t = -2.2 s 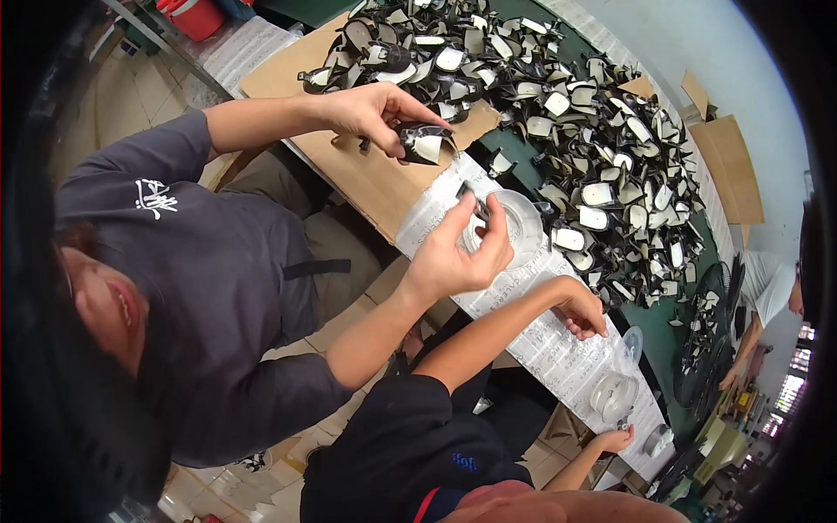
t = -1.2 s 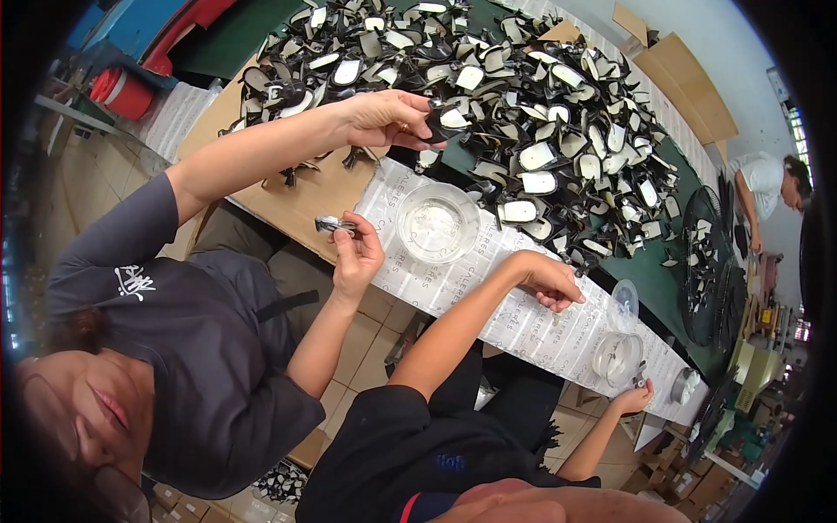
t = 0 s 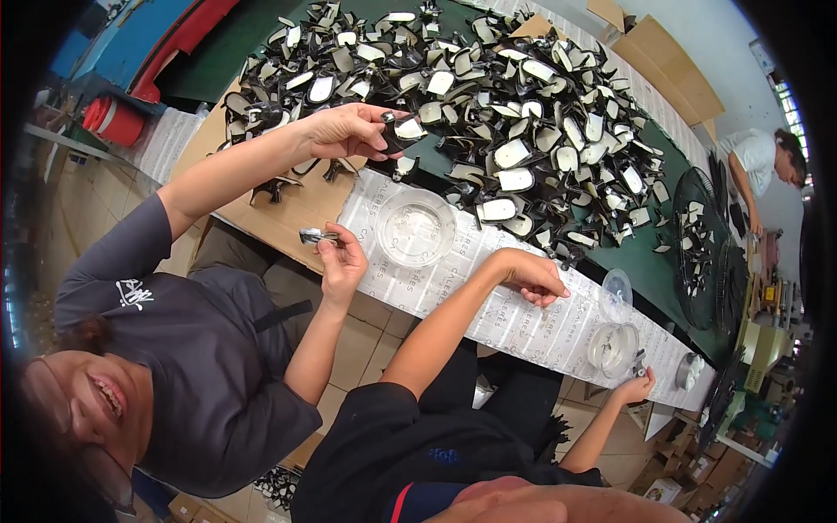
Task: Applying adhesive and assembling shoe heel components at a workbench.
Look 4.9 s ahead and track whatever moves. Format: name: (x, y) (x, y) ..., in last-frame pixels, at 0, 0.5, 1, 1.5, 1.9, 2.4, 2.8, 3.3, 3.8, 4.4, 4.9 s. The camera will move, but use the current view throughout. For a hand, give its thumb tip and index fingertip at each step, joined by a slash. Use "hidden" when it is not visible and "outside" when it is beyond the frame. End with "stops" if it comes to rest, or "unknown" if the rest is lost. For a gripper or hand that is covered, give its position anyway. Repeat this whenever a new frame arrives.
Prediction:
dark metal clip applicator with white pad: (640, 365) (640, 366) (636, 357) (633, 348) (633, 349) (636, 348) (636, 348) (634, 353) (622, 376) (608, 396) (622, 380)
glossy black shoe heel with white inside: hidden hidden hidden hidden hidden hidden hidden hidden hidden (526, 181) (540, 315)
left hand: (568, 296)/(544, 305) (568, 297)/(545, 305) (571, 297)/(549, 304) (564, 265)/(545, 279) (568, 259)/(548, 278) (569, 263)/(547, 279) (568, 266)/(546, 281) (562, 259)/(540, 274) (551, 257)/(533, 274) (540, 189)/(532, 174) (535, 312)/(538, 302)
right hand: (647, 379)/(649, 368) (648, 380)/(650, 369) (651, 371)/(653, 363) (645, 359)/(646, 353) (641, 357)/(644, 354) (643, 355)/(646, 352) (644, 355)/(646, 352) (635, 359)/(638, 359) (629, 385)/(627, 376) (609, 411)/(610, 398) (626, 392)/(632, 379)

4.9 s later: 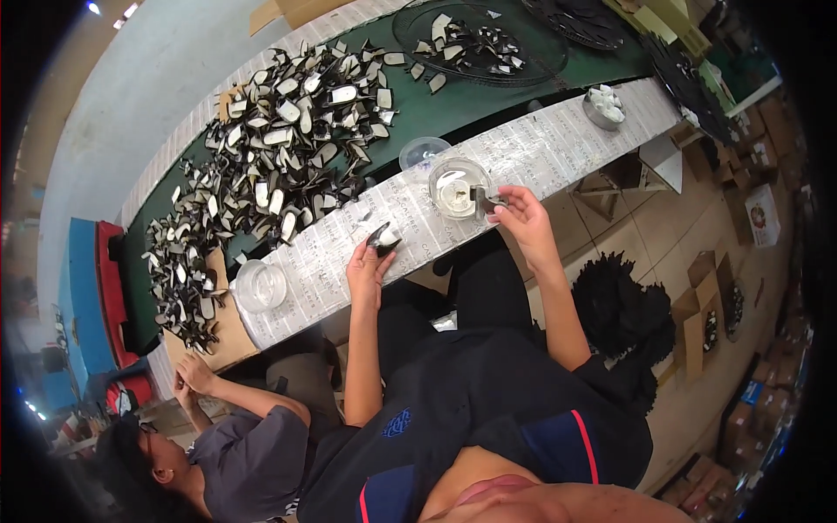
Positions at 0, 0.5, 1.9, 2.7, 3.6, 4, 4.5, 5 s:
dark metal clip applicator with white pad: (485, 203) (494, 179) (511, 206) (464, 185) (464, 190) (488, 176) (503, 185) (500, 191)
right hand: (501, 206)/(499, 191) (502, 174)/(483, 181) (527, 203)/(522, 199) (471, 189)/(469, 181) (470, 190)/(469, 183) (492, 174)/(492, 166) (513, 175)/(511, 172) (513, 187)/(512, 178)

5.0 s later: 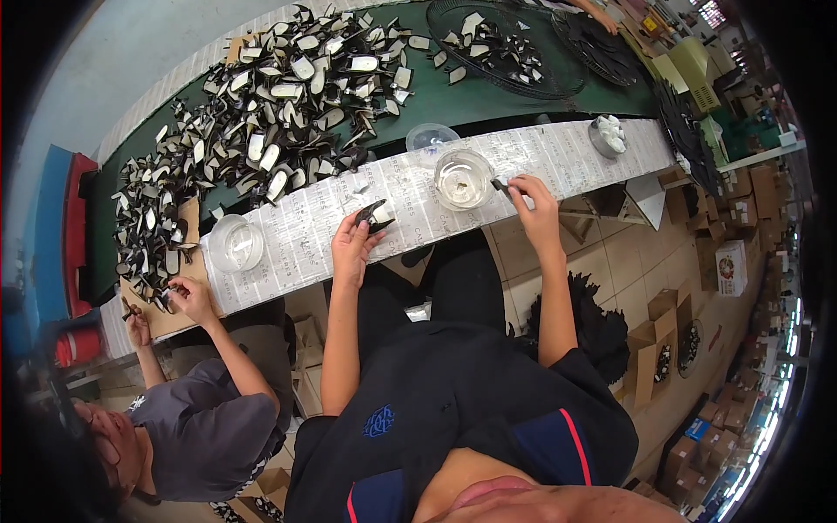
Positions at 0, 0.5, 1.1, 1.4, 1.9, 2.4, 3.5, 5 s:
dark metal clip applicator with white pad: (504, 190) (507, 198) (516, 193) (513, 192) (510, 193) (515, 192) (507, 191) (527, 199)
glossy black shoe heel with white inside: (374, 217) (374, 218) (376, 216) (377, 215) (375, 217) (373, 218) (406, 280) (440, 311)
left hand: (364, 222)/(367, 211) (365, 222)/(367, 211) (366, 220)/(369, 210) (366, 219)/(371, 209) (362, 220)/(368, 211) (359, 220)/(366, 211) (371, 291)/(389, 269) (403, 315)/(423, 299)
right hand: (517, 188)/(517, 180) (517, 203)/(517, 194) (523, 200)/(525, 191) (521, 197)/(522, 189) (519, 200)/(520, 193) (523, 193)/(524, 186) (523, 184)/(519, 182) (541, 203)/(531, 197)

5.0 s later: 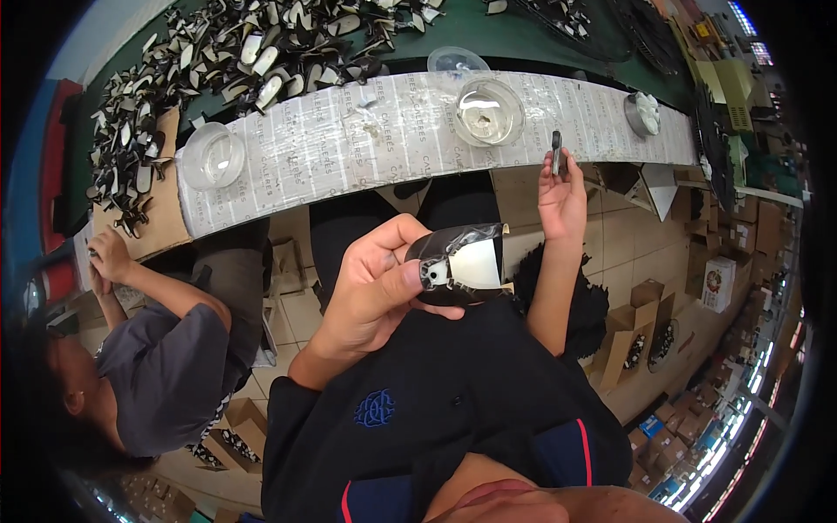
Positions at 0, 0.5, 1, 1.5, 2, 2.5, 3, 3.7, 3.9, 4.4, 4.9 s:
dark metal clip applicator with white pad: (556, 152) (553, 158) (550, 159) (540, 159) (492, 173) (472, 184) (466, 185) (461, 188) (458, 189) (473, 184) (467, 182)
glossy black shoe heel with white inside: (460, 264) (474, 275) (472, 273) (435, 182) (429, 179) (428, 179) (429, 180) (428, 178) (426, 180) (430, 184) (433, 186)
left hand: (413, 263)/(437, 243) (440, 267)/(469, 257) (437, 275)/(468, 265) (417, 182)/(429, 177) (412, 183)/(422, 172) (419, 188)/(425, 171) (423, 189)/(430, 175) (418, 189)/(425, 174) (418, 189)/(425, 173) (422, 192)/(428, 178) (429, 196)/(431, 180)
right hand: (572, 160)/(560, 150) (563, 165)/(554, 159) (561, 165)/(553, 158) (552, 170)/(555, 153) (503, 194)/(508, 170) (481, 206)/(482, 180) (474, 208)/(476, 184) (460, 214)/(464, 190) (463, 216)/(464, 191) (484, 203)/(487, 179) (471, 204)/(469, 181)

